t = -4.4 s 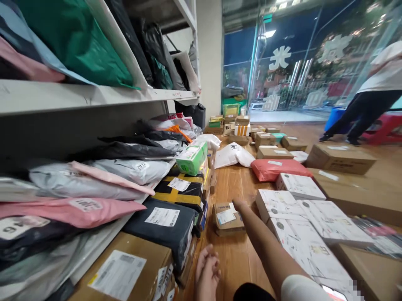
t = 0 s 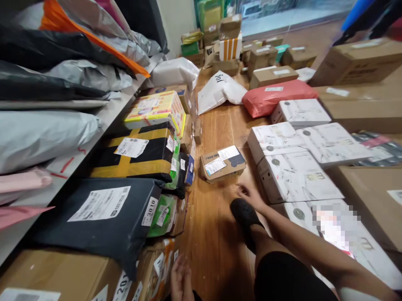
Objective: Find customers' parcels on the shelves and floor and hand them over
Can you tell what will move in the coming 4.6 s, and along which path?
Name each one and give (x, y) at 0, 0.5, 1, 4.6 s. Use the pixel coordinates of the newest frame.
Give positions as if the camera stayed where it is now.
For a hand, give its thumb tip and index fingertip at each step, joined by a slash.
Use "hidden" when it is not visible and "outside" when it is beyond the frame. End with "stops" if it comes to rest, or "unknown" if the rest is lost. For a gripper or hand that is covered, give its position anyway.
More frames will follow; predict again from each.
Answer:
smartphone: (334, 232) (286, 188) (262, 166) hidden
left hand: (188, 264)/(181, 256) (218, 213)/(217, 212) (210, 169)/(204, 167) unknown

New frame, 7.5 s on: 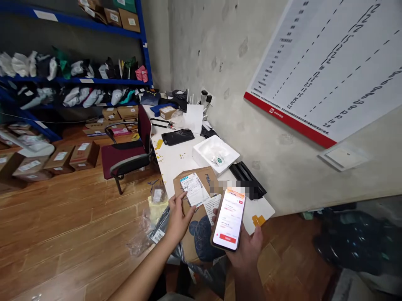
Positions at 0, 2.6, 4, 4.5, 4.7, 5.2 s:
smartphone: (229, 218) (217, 212) (209, 212) (209, 232) (211, 241) (217, 248)
left hand: (192, 205)/(185, 192) (194, 208)/(192, 204) (194, 207)/(193, 202) (196, 207)/(198, 199) (204, 214)/(207, 204) (224, 224)/(220, 217)
right hand: (256, 221)/(227, 205) (235, 203)/(212, 203) (210, 225)/(213, 202) (209, 262)/(213, 217) (226, 245)/(216, 223) (241, 247)/(223, 227)

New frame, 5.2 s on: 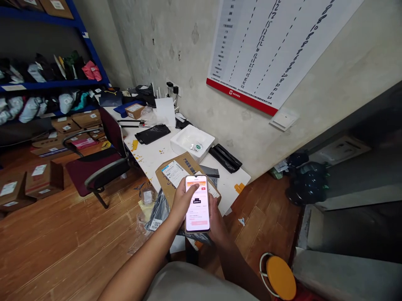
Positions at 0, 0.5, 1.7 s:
left hand: (199, 184)/(196, 182) (206, 188)/(199, 183) (190, 184)/(195, 183)

